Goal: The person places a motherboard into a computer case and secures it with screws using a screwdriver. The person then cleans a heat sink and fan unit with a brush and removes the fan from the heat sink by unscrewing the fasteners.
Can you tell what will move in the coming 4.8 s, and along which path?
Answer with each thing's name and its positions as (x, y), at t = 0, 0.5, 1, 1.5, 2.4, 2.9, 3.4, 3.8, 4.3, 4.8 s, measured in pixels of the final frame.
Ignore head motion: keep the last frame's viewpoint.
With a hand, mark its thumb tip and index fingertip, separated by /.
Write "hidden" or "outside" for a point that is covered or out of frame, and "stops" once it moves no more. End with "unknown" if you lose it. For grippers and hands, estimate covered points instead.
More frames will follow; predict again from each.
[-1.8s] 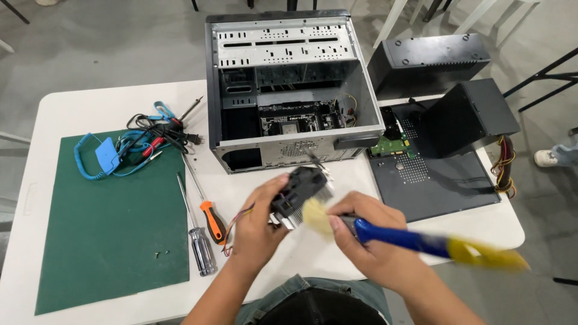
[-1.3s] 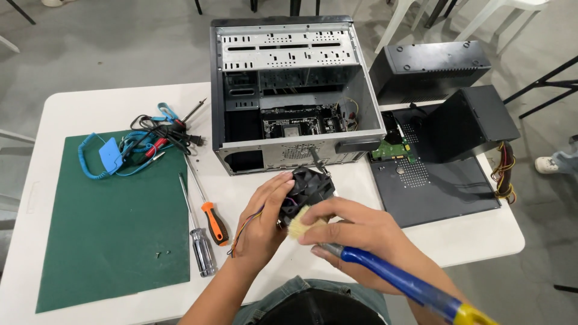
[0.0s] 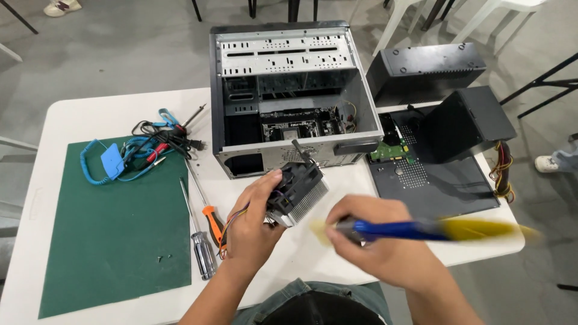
heat sink with black fan: (296, 193) (300, 192) (306, 207) (305, 205) (308, 215) (309, 210) (307, 214) (297, 207) (287, 199) (306, 219)
blue and yellow paintbrush: (415, 231) (393, 214) (435, 257) (391, 257) (390, 257) (344, 289) (439, 215) (404, 243) (412, 234) (376, 228)
left hand: (284, 217)/(279, 178) (298, 213)/(283, 177) (300, 221)/(295, 190) (294, 215)/(294, 187) (300, 224)/(297, 199) (303, 225)/(296, 197) (316, 235)/(294, 199) (280, 200)/(287, 209) (275, 187)/(274, 204) (301, 196)/(301, 205)
right hand: (325, 232)/(331, 232) (330, 242)/(333, 247) (333, 227)/(339, 213) (328, 228)/(332, 224) (340, 222)/(346, 219) (301, 262)/(305, 260) (350, 205)/(352, 216) (338, 218)/(337, 209) (331, 230)/(323, 213) (311, 218)/(306, 207)

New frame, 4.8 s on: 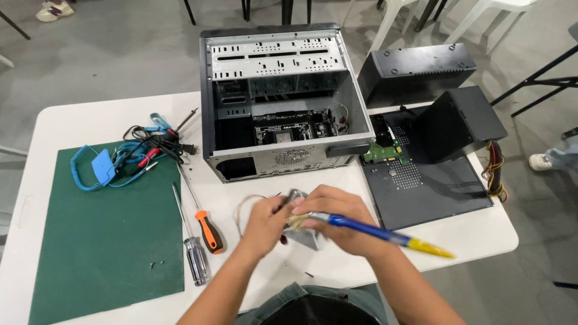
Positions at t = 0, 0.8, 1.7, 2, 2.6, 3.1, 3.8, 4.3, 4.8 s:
heat sink with black fan: (299, 221) (295, 215) (292, 208) (293, 209) (289, 214) (291, 212) (288, 209) (284, 206) (272, 207)
blue and yellow paintbrush: (366, 229) (353, 232) (346, 268) (343, 273) (351, 223) (341, 245) (348, 246) (340, 248) (333, 243)
left hand: (293, 198)/(295, 207) (291, 203)/(293, 210) (288, 201)/(286, 215) (288, 201)/(286, 216) (303, 229)/(288, 209) (301, 226)/(285, 203) (298, 225)/(283, 197) (296, 225)/(280, 194) (287, 220)/(266, 191)
right hand: (301, 220)/(296, 210) (304, 226)/(302, 219) (308, 249)/(299, 242) (303, 242)/(295, 235) (305, 214)/(304, 207) (300, 221)/(304, 214) (299, 222)/(301, 213) (298, 219)/(299, 212) (302, 214)/(300, 211)

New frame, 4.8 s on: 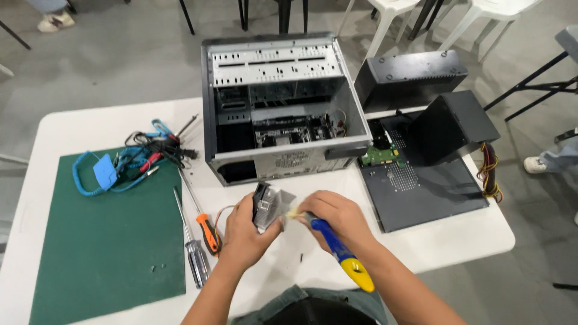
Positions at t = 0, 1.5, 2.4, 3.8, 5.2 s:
heat sink with black fan: (271, 208) (292, 195) (287, 204) (273, 241) (277, 239)
blue and yellow paintbrush: (331, 241) (360, 221) (365, 209) (301, 211) (301, 211)
clear-handled screwdriver: (191, 241) (191, 241) (191, 241) (191, 241) (300, 203)
left hand: (285, 220)/(265, 192) (303, 211)/(283, 188) (281, 214)/(285, 203) (217, 275)/(209, 267) (296, 247)/(256, 234)
right hand: (300, 212)/(298, 210) (316, 194)/(318, 195) (320, 211)/(321, 208) (315, 242)/(307, 234) (358, 182)/(363, 167)

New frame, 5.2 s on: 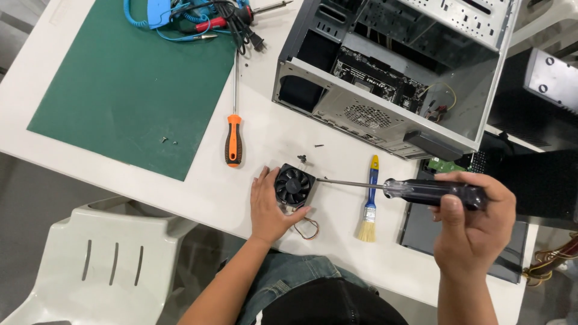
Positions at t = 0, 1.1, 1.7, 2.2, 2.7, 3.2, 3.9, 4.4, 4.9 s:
heat sink with black fan: (294, 186) (294, 186) (297, 186) (297, 186) (297, 188) (299, 186) (300, 187) (302, 188) (305, 190)
clear-handled screwdriver: (402, 189) (361, 210) (343, 228) (324, 248) (330, 232) (343, 250) (339, 217) (326, 230) (348, 225)
right hand: (451, 196)/(468, 181) (391, 210)/(400, 190) (357, 244)/(364, 230) (334, 279)/(339, 279) (325, 242)/(351, 244) (340, 259)/(328, 248) (340, 217)/(344, 204) (330, 251)/(322, 240) (329, 238)/(360, 214)

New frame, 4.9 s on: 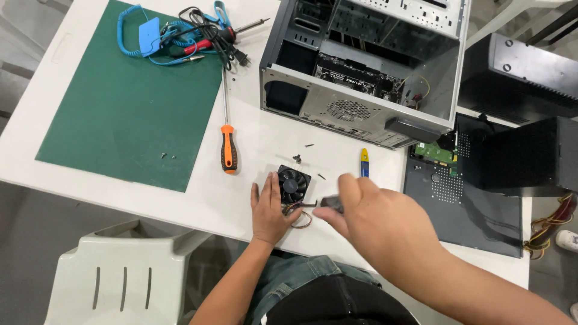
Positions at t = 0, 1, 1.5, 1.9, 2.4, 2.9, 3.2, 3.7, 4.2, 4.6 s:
heat sink with black fan: (293, 185) (295, 184) (305, 177) (305, 177) (305, 177) (305, 177) (305, 177) (281, 185) hidden hidden
clear-handled screwdriver: (327, 204) (329, 204) (326, 204) (332, 199) (345, 190) (352, 179) (314, 174) (302, 181) (278, 196) (275, 199)
small black fan screw: hidden hidden hidden hidden hidden (293, 162) (260, 149) stops
left hand: (303, 207)/(276, 178) (301, 207)/(275, 176) (315, 210)/(306, 208) (307, 210)/(302, 208) (320, 205)/(308, 204) (278, 171)/(280, 165) (262, 188)/(266, 173) (303, 216)/(272, 181) (288, 199)/(274, 173) (287, 197)/(284, 172)
right hand: (316, 223)/(341, 197) (326, 221)/(344, 203) (307, 226)/(306, 196) (310, 211)/(311, 185) (324, 200)/(322, 178) (350, 178)/(354, 162) (306, 169)/(312, 161) (288, 183)/(296, 171) (269, 206)/(287, 189) (271, 205)/(286, 187)

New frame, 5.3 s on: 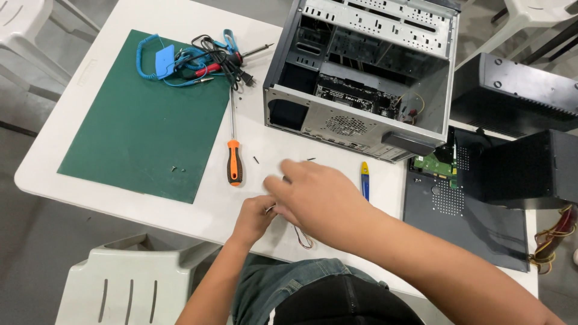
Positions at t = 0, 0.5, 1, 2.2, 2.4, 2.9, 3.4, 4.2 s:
clear-handled screwdriver: (274, 208) (268, 206) (294, 191) (302, 188) (303, 186) (300, 190) (297, 186) (363, 183)
small black fan screw: hidden hidden hidden hidden hidden hidden (265, 204) (289, 224)
left hand: (280, 211)/(280, 213) (274, 212)/(272, 210) (274, 208)/(275, 206) (289, 204)/(284, 196) (290, 205)/(284, 196) (281, 206)/(283, 199) (283, 204)/(279, 199) (264, 176)/(267, 169)
right hand: (276, 205)/(285, 195) (273, 214)/(269, 193) (267, 203)/(269, 183) (275, 194)/(286, 191) (275, 194)/(286, 190) (272, 204)/(280, 184) (271, 198)/(278, 182) (350, 196)/(360, 173)

